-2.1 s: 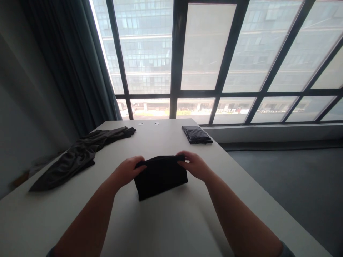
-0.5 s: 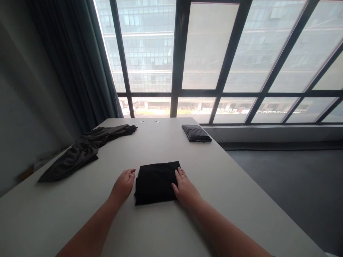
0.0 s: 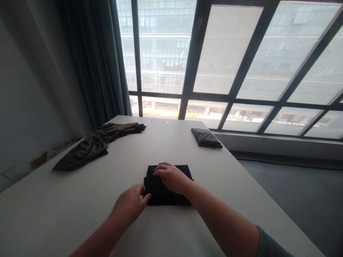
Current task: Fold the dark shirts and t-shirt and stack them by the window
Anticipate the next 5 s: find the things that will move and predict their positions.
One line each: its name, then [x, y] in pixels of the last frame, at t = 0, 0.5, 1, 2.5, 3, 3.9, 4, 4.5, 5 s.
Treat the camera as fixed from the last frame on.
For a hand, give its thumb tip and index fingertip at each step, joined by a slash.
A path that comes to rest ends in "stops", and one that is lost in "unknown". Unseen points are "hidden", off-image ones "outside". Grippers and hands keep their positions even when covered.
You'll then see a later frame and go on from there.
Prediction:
folded black shirt: [168, 187] [169, 189] [170, 188] [171, 192] [173, 192] [175, 188] [174, 187] stops
left hand: [147, 194]/[145, 193] [145, 195]/[145, 196] [143, 198]/[142, 198] [188, 181]/[198, 189] [190, 179]/[194, 184] [166, 180]/[166, 169] [158, 181]/[158, 170] [148, 189]/[148, 176] [149, 191]/[147, 178]
right hand: [163, 176]/[152, 176] [152, 180]/[146, 183] [149, 184]/[146, 183] [193, 199]/[195, 200] [198, 197]/[198, 199] [195, 200]/[195, 195] [194, 198]/[196, 197] [189, 185]/[192, 186] [190, 185]/[191, 175]

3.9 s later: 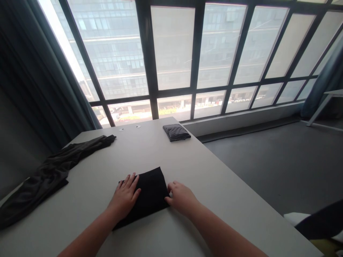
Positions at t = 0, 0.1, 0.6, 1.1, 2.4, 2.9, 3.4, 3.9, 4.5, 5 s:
folded black shirt: [144, 196] [142, 195] [139, 197] [139, 197] [145, 159] [166, 114] [175, 129] stops
gray printed t-shirt: [48, 175] [48, 175] [48, 175] [48, 175] [48, 175] [48, 175] [48, 175] [48, 175] [42, 176] [36, 161]
left hand: [139, 189]/[139, 177] [130, 194]/[130, 182] [118, 207]/[119, 193] [121, 209]/[119, 194] [115, 212]/[119, 211] unknown
right hand: [167, 199]/[167, 194] [166, 198]/[168, 195] [161, 186]/[166, 185] [160, 186]/[162, 174] [154, 144]/[147, 141] [171, 117]/[175, 114] [176, 133]/[181, 130] [170, 146]/[173, 140] [168, 187]/[164, 179] [167, 187]/[164, 180]

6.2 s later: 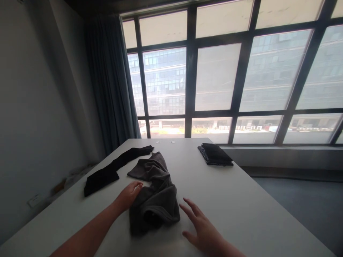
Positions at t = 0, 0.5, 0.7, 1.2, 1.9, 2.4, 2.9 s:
gray printed t-shirt: [155, 189] [154, 192] [154, 192] [154, 192] [170, 193] [169, 197] [169, 193]
left hand: [140, 185]/[141, 185] [112, 181]/[111, 177] [111, 180]/[110, 176] [131, 179]/[131, 174] [158, 215]/[164, 211] [146, 202]/[147, 200] [138, 189]/[137, 189]
right hand: [187, 234]/[179, 205] [170, 236]/[162, 217] [171, 235]/[163, 217] [173, 229]/[164, 219] [199, 188]/[197, 193] [216, 231]/[205, 213] [215, 194]/[214, 194]

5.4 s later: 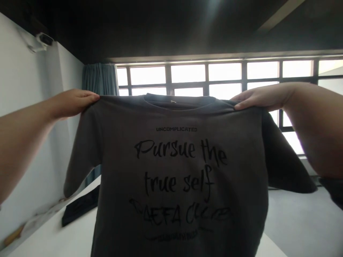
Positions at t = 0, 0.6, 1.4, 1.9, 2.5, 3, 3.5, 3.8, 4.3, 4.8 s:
gray printed t-shirt: [180, 191] [163, 192] [162, 195] [164, 224] [166, 234] stops
left hand: [101, 95]/[100, 102] [98, 110]/[99, 117] [118, 131]/[116, 135] [142, 181]/[141, 176] [152, 194]/[150, 193] [156, 188]/[154, 185] [155, 186]/[153, 183] [143, 189]/[141, 187] [130, 195]/[130, 191] [112, 211]/[114, 207]
right hand: [233, 106]/[233, 113] [230, 114]/[229, 121] [207, 128]/[210, 134] [183, 187]/[185, 185] [186, 196]/[187, 191] [169, 188]/[171, 184] [170, 187]/[172, 182] [170, 187]/[172, 182] [170, 185]/[171, 182] [207, 199]/[207, 194]

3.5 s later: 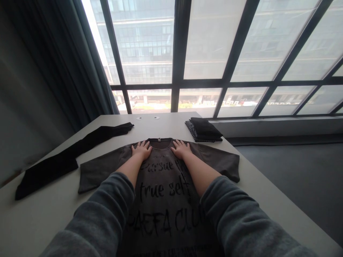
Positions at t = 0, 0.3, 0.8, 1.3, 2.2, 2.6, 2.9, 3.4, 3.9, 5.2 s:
left hand: [151, 147]/[149, 142] [135, 150]/[133, 146] [118, 156]/[119, 151] [95, 175]/[99, 168] [101, 179]/[105, 170] [101, 180]/[103, 170] [98, 179]/[101, 170] [128, 168]/[126, 159] [138, 152]/[135, 147] [140, 149]/[135, 145]
right hand: [171, 147]/[173, 141] [171, 147]/[173, 141] [172, 146]/[173, 142] [221, 165]/[220, 158] [233, 177]/[227, 173] [243, 178]/[233, 177] [243, 175]/[237, 177] [203, 159]/[202, 151] [189, 151]/[190, 146] [176, 150]/[179, 144]

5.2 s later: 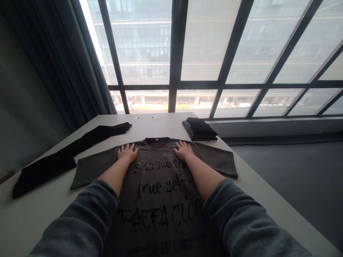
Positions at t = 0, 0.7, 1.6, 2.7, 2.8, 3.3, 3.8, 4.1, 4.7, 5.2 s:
gray printed t-shirt: [159, 198] [159, 198] [159, 198] [159, 198] [159, 198] [159, 198] [162, 209] [161, 216] [161, 223] [160, 218]
left hand: [138, 148]/[133, 144] [128, 149]/[124, 145] [107, 154]/[104, 150] [79, 177]/[82, 169] [73, 183]/[74, 175] [60, 256]/[69, 229] outside outside outside outside

